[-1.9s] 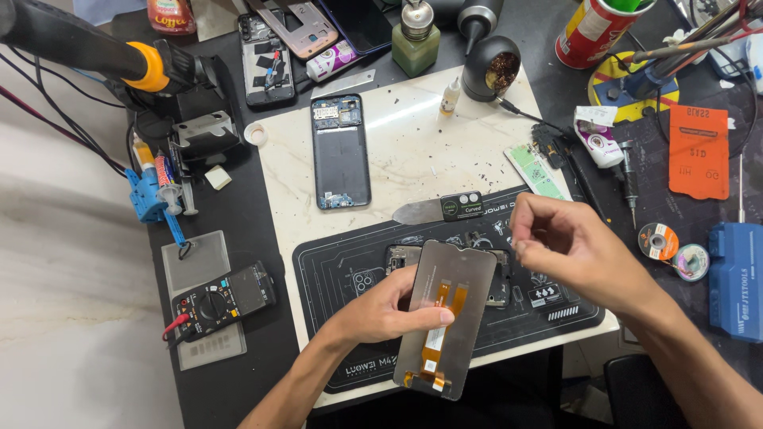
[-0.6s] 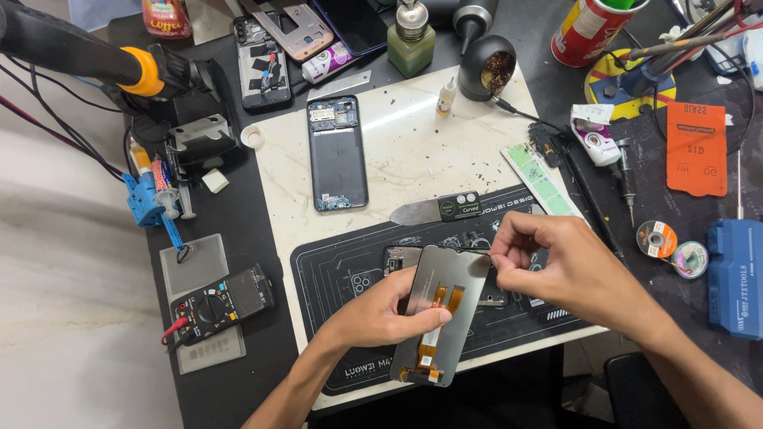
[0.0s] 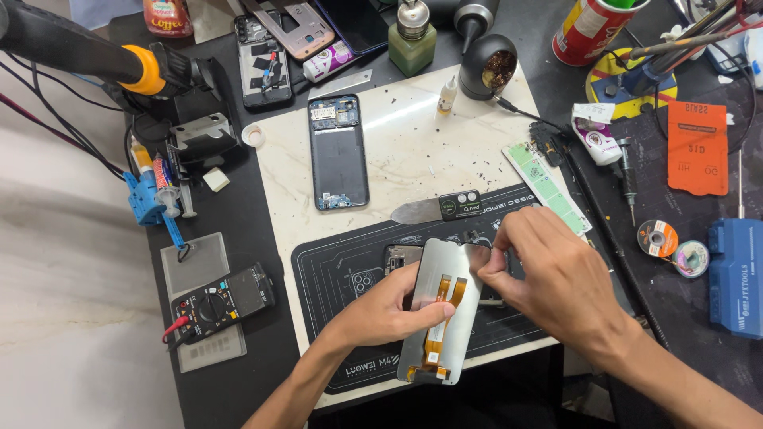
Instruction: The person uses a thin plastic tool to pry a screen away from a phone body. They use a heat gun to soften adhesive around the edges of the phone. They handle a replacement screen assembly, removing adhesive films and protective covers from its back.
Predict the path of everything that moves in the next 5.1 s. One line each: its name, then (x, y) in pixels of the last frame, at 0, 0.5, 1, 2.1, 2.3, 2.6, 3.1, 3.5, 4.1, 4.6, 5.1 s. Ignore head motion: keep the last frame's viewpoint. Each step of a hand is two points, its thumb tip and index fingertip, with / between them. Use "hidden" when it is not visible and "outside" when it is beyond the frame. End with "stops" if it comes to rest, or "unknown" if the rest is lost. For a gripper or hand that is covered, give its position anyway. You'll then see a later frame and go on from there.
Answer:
phone screen assembly with orange flex cable: (442, 310) (440, 320) (439, 326) (435, 313) (434, 312) (432, 311) (430, 313) (427, 321) (428, 326) stops
left hand: (448, 311)/(455, 293) (439, 321)/(447, 306) (438, 326)/(453, 305) (436, 319)/(433, 315) (436, 319)/(437, 310) (439, 315)/(444, 302) (435, 314)/(436, 310) (430, 321)/(422, 315) (429, 329)/(435, 317) (436, 337)/(444, 324) (434, 332)/(428, 322)
right hand: (484, 257)/(510, 252) (499, 260)/(510, 259) (514, 234)/(520, 249) (502, 277)/(500, 267) (494, 283)/(506, 267) (486, 276)/(505, 262) (482, 268)/(507, 260) (517, 226)/(536, 244) (496, 276)/(484, 272) (489, 290)/(483, 274) (481, 293)/(495, 277)

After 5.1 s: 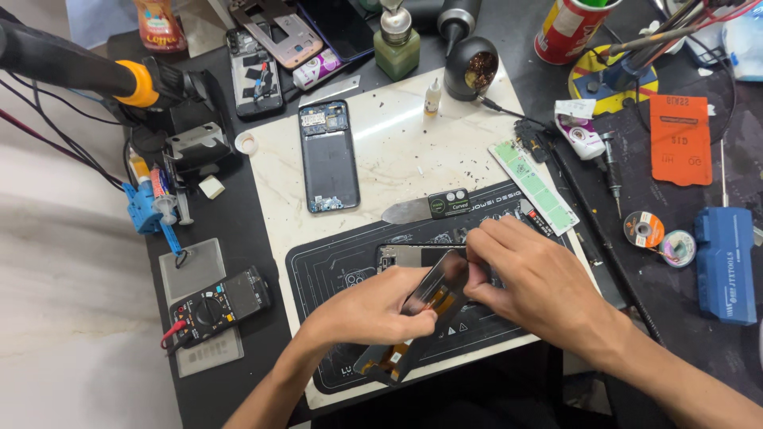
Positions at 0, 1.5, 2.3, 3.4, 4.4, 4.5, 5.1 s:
phone screen assembly with orange flex cable: (421, 317) (447, 264) (443, 262) (442, 262) (459, 282) (459, 285) (453, 275)
left hand: (427, 321)/(421, 312) (454, 265)/(457, 259) (448, 273)/(441, 266) (453, 270)/(463, 260) (464, 286)/(455, 278) (463, 290)/(452, 281) (458, 286)/(449, 278)
right hand: (471, 282)/(484, 265) (518, 201)/(520, 198) (508, 233)/(515, 228) (503, 227)/(522, 221) (544, 193)/(560, 215) (528, 201)/(545, 214) (518, 238)/(519, 224)

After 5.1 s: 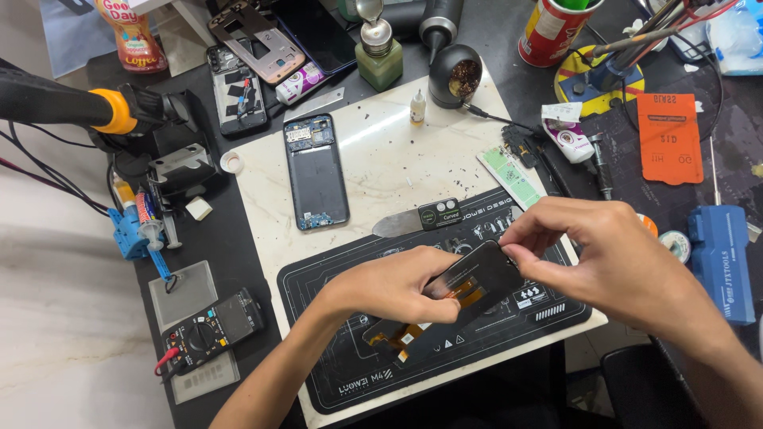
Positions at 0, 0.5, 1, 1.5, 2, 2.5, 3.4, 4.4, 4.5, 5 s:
phone screen assembly with orange flex cable: (444, 300) (448, 298) (454, 302) (446, 297) (444, 298) (440, 293) (452, 299) (472, 312) (470, 312) (460, 309)
left hand: (450, 310)/(441, 302) (465, 303)/(462, 295) (463, 307)/(470, 297) (450, 305)/(442, 296) (453, 308)/(455, 302) (455, 307)/(454, 298) (466, 302)/(476, 290) (467, 318)/(469, 305) (466, 317)/(467, 305) (453, 318)/(450, 308)
right hand: (507, 261)/(507, 245) (503, 243)/(520, 230) (553, 210)/(558, 226) (519, 257)/(517, 240) (512, 261)/(513, 248) (501, 262)/(519, 242) (516, 237)/(534, 232) (540, 220)/(546, 235) (553, 210)/(560, 228) (542, 243)/(547, 248)

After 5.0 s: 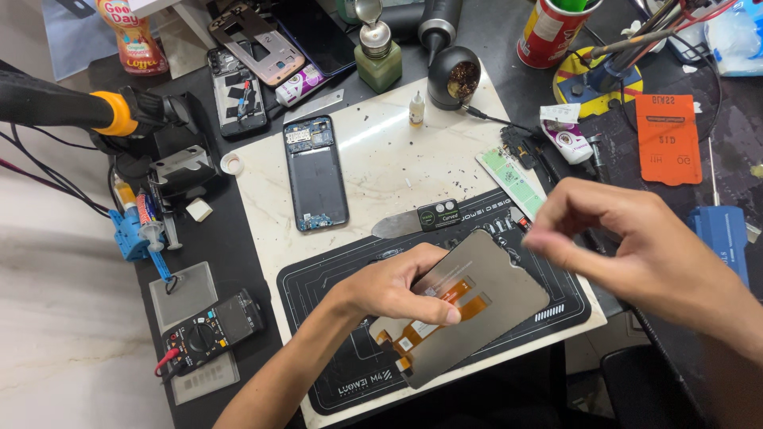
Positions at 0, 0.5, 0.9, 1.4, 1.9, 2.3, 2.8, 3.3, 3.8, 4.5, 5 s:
phone screen assembly with orange flex cable: (459, 309) (446, 309) (438, 304) (431, 287) (440, 285) (450, 289) (420, 184) (422, 189) (414, 185) (424, 198) (430, 198)
left hand: (451, 318)/(449, 308) (445, 319)/(441, 312) (439, 315)/(429, 308) (443, 297)/(444, 287) (448, 290)/(460, 278) (451, 295)/(456, 282) (437, 209)/(450, 166) (440, 216)/(452, 169) (452, 231)/(463, 204) (464, 235)/(469, 193) (449, 229)/(463, 181)
right hand: (540, 243)/(545, 247) (534, 288)/(527, 277) (525, 288)/(522, 276) (495, 259)/(512, 239) (531, 226)/(545, 223) (505, 243)/(491, 231) (493, 228)/(493, 219) (518, 230)/(506, 219) (519, 231)/(514, 224) (530, 220)/(548, 216) (534, 241)/(539, 244)

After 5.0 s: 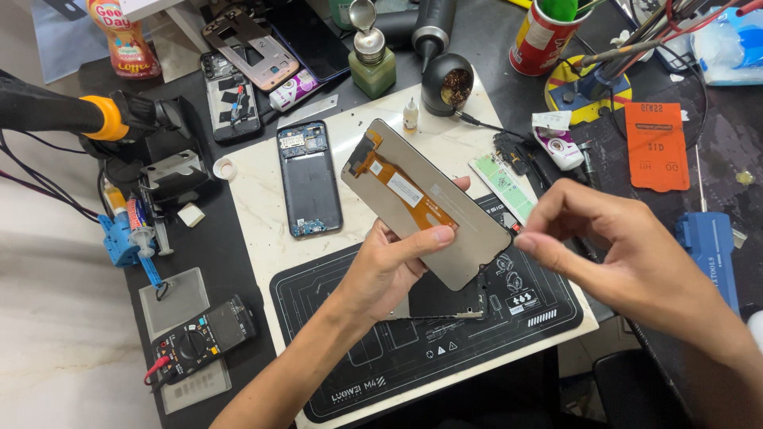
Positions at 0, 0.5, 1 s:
left hand: (445, 234)/(459, 186) (450, 245)/(464, 207) (455, 250)/(469, 224)
right hand: (529, 246)/(534, 249) (524, 256)/(518, 244) (524, 264)/(519, 255)

